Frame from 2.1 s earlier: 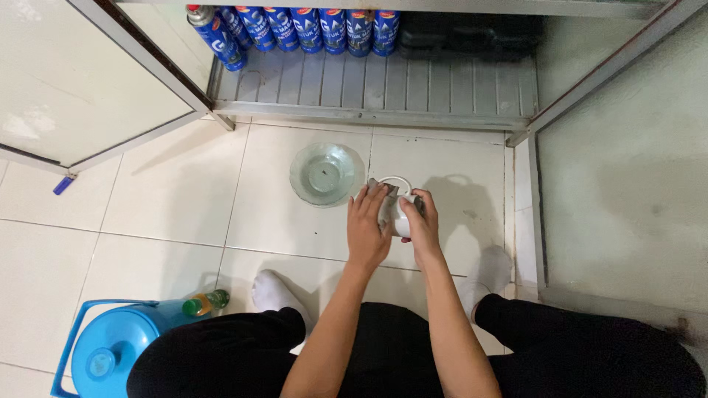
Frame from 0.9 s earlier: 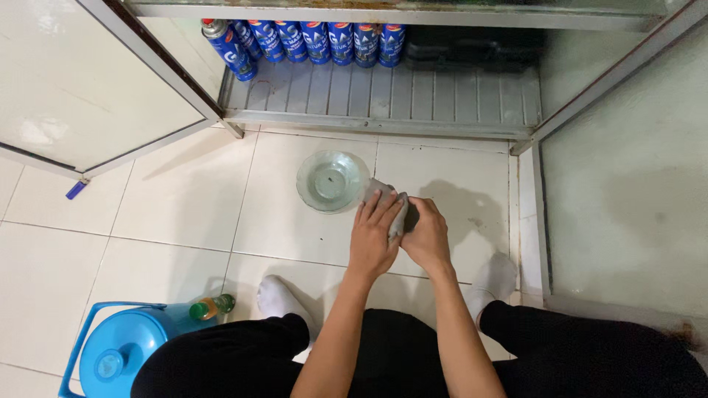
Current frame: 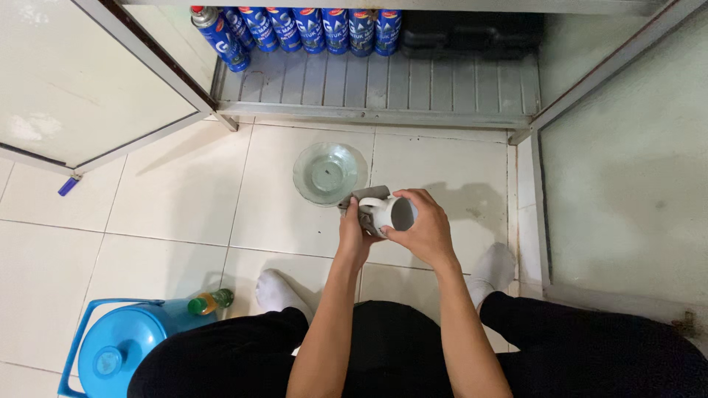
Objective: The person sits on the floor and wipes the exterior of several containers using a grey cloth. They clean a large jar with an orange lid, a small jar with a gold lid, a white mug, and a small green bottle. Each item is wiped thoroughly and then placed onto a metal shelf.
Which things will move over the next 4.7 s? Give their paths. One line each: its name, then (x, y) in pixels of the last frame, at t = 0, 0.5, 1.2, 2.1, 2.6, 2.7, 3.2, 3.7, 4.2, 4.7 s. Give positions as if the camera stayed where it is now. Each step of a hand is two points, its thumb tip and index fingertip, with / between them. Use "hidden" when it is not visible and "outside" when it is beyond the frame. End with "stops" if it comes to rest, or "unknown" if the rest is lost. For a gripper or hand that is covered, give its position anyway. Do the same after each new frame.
white mug: (389, 216) (387, 209) (407, 208) (384, 209) (399, 206) (408, 207) (406, 210) (378, 212) (372, 213) (406, 207)
grey cloth: (364, 202) (354, 205) (391, 198) (351, 195) (374, 198) (389, 198) (389, 203) (346, 195) (340, 192) (393, 199)
left hand: (353, 200)/(371, 197) (352, 200)/(361, 196) (402, 207)/(403, 188) (348, 191)/(363, 184) (382, 212)/(385, 187) (396, 212)/(402, 189) (395, 214)/(399, 190) (342, 197)/(357, 188) (341, 194)/(347, 184) (399, 218)/(402, 193)
right hand: (384, 230)/(395, 196) (384, 208)/(406, 190) (388, 220)/(399, 191) (382, 229)/(395, 188) (388, 221)/(403, 185) (388, 222)/(403, 189) (382, 224)/(404, 187) (380, 235)/(392, 184) (379, 221)/(390, 191) (390, 219)/(406, 186)

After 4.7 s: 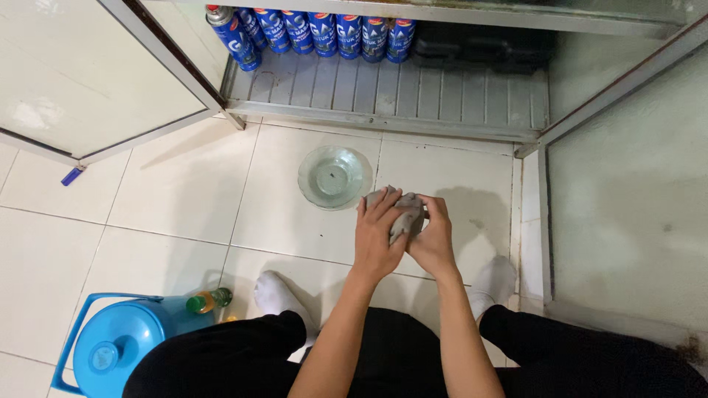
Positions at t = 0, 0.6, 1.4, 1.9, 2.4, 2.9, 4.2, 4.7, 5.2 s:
white mug: (414, 219) (406, 215) (411, 215) (409, 213) (398, 217) (372, 216) (394, 214) (400, 219) (381, 217)
grey cloth: (402, 210) (384, 212) (404, 218) (368, 207) (363, 203) (354, 231) (365, 204) (385, 207) (357, 225)
left hand: (407, 230)/(411, 205) (397, 220)/(386, 212) (406, 222)/(403, 210) (395, 215)/(394, 193) (365, 201)/(370, 194) (338, 202)/(351, 188) (367, 205)/(363, 195) (384, 213)/(382, 202) (343, 202)/(354, 194)
right hand: (397, 230)/(415, 197) (393, 234)/(409, 195) (395, 234)/(412, 195) (398, 232)/(418, 196) (394, 241)/(409, 200) (382, 222)/(406, 192) (382, 236)/(402, 193) (388, 237)/(403, 195) (374, 236)/(401, 183)

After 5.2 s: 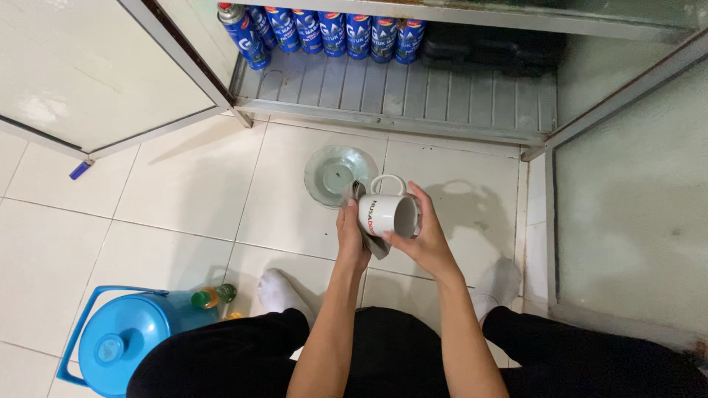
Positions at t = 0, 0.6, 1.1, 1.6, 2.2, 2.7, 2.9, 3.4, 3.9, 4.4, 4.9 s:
white mug: (388, 216) (407, 211) (403, 210) (404, 213) (406, 212) (403, 212) (396, 213) (388, 218) (394, 214) (397, 222) (407, 208)
grey cloth: (364, 223) (375, 198) (379, 202) (375, 204) (381, 199) (376, 202) (361, 202) (367, 233) (355, 203) (377, 208) (370, 202)
left hand: (350, 200)/(361, 193) (391, 215)/(391, 193) (375, 215)/(378, 195) (374, 213)/(373, 198) (381, 212)/(383, 198) (376, 211)/(374, 197) (362, 201)/(367, 192) (352, 199)/(370, 191) (345, 197)/(350, 190) (386, 206)/(381, 207) (373, 208)/(369, 193)
right hand: (381, 234)/(409, 182) (396, 225)/(420, 198) (394, 230)/(417, 193) (397, 232)/(420, 194) (397, 231)/(419, 195) (396, 230)/(418, 195) (394, 231)/(415, 194) (386, 232)/(402, 194) (388, 230)/(408, 199) (386, 237)/(399, 201) (401, 226)/(417, 192)

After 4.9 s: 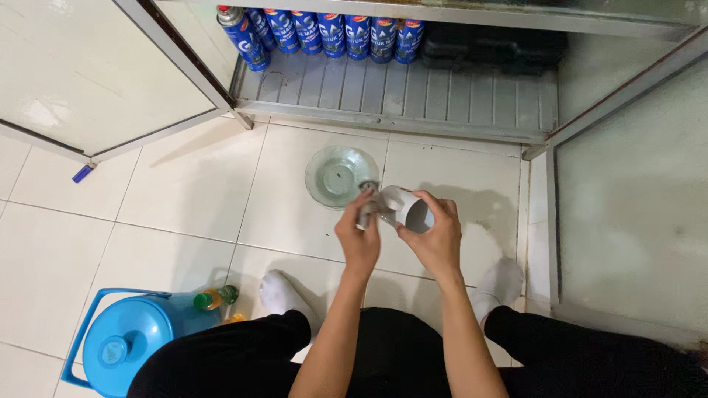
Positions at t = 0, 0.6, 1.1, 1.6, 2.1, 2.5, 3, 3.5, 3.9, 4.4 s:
white mug: (406, 209) (408, 216) (390, 222) (402, 209) (407, 209) (406, 210) (385, 223) (397, 216) (409, 208) (415, 220)
grey cloth: (368, 203) (386, 212) (349, 211) (372, 216) (379, 216) (369, 212) (347, 212) (353, 216) (385, 213) (383, 206)
left hand: (372, 209)/(367, 195) (392, 229)/(398, 206) (353, 198)/(357, 200) (376, 216)/(374, 203) (376, 223)/(379, 207) (370, 216)/(368, 202) (355, 203)/(362, 199) (351, 204)/(366, 205) (397, 221)/(395, 210) (399, 230)/(411, 206)
right hand: (400, 227)/(415, 193) (404, 233)/(413, 195) (382, 242)/(393, 205) (396, 225)/(414, 193) (405, 221)/(423, 193) (403, 226)/(420, 195) (394, 240)/(397, 204) (410, 225)/(418, 197) (402, 229)/(424, 195) (402, 230)/(414, 198)

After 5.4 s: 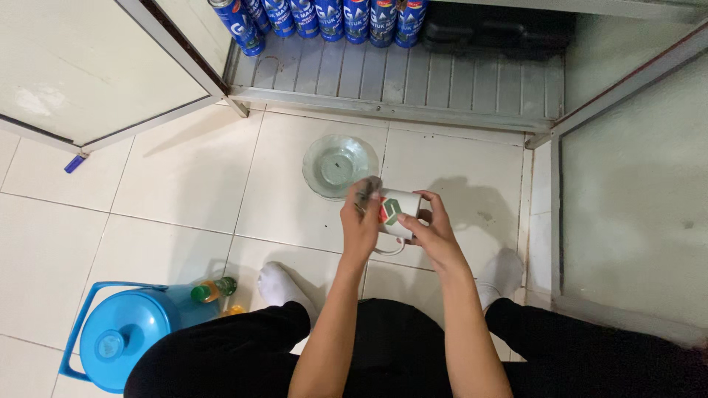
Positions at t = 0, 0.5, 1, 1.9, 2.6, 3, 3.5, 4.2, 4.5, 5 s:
white mug: (396, 213) (430, 207) (411, 204) (417, 203) (408, 203) (423, 200) (423, 200) (386, 198) (398, 198) (415, 202)
grey cloth: (368, 193) (392, 184) (383, 197) (395, 197) (384, 206) (405, 185) (409, 193) (358, 179) (368, 178) (397, 187)
left hand: (376, 197)/(370, 179) (417, 226)/(423, 197) (394, 200)/(378, 181) (401, 208)/(392, 208) (380, 195)/(365, 184) (410, 201)/(411, 177) (415, 201)/(414, 178) (348, 184)/(363, 176) (364, 186)/(374, 180) (405, 198)/(406, 177)
right hand: (400, 216)/(413, 193) (416, 216)/(432, 185) (401, 227)/(422, 186) (407, 226)/(428, 185) (402, 225)/(423, 185) (405, 211)/(429, 180) (400, 214)/(425, 180) (398, 217)/(420, 188) (402, 212)/(425, 185) (398, 222)/(427, 185)

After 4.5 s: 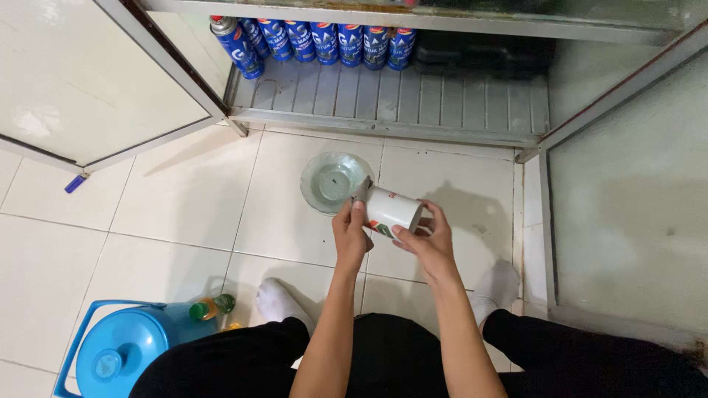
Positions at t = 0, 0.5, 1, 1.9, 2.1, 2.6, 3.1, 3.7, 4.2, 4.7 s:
white mug: (392, 213) (408, 217) (404, 221) (384, 231) (379, 227) (380, 222) (409, 212) (412, 215) (411, 206) (410, 207)
grey cloth: (362, 195) (390, 203) (382, 199) (362, 229) (356, 229) (353, 223) (402, 210) (411, 223) (401, 201) (380, 210)
left hand: (358, 202)/(368, 196) (397, 213)/(399, 193) (384, 206)/(386, 191) (358, 211)/(369, 203) (352, 211)/(370, 206) (348, 205)/(354, 202) (410, 219)/(409, 209) (408, 245)/(421, 220) (395, 211)/(401, 181) (364, 187)/(372, 175)
right hand: (396, 227)/(417, 200) (391, 237)/(418, 200) (393, 243)/(417, 201) (384, 258)/(388, 207) (370, 254)/(391, 196) (380, 252)/(403, 231) (405, 238)/(436, 227) (413, 239)/(435, 228) (406, 232)/(424, 220) (408, 234)/(425, 221)

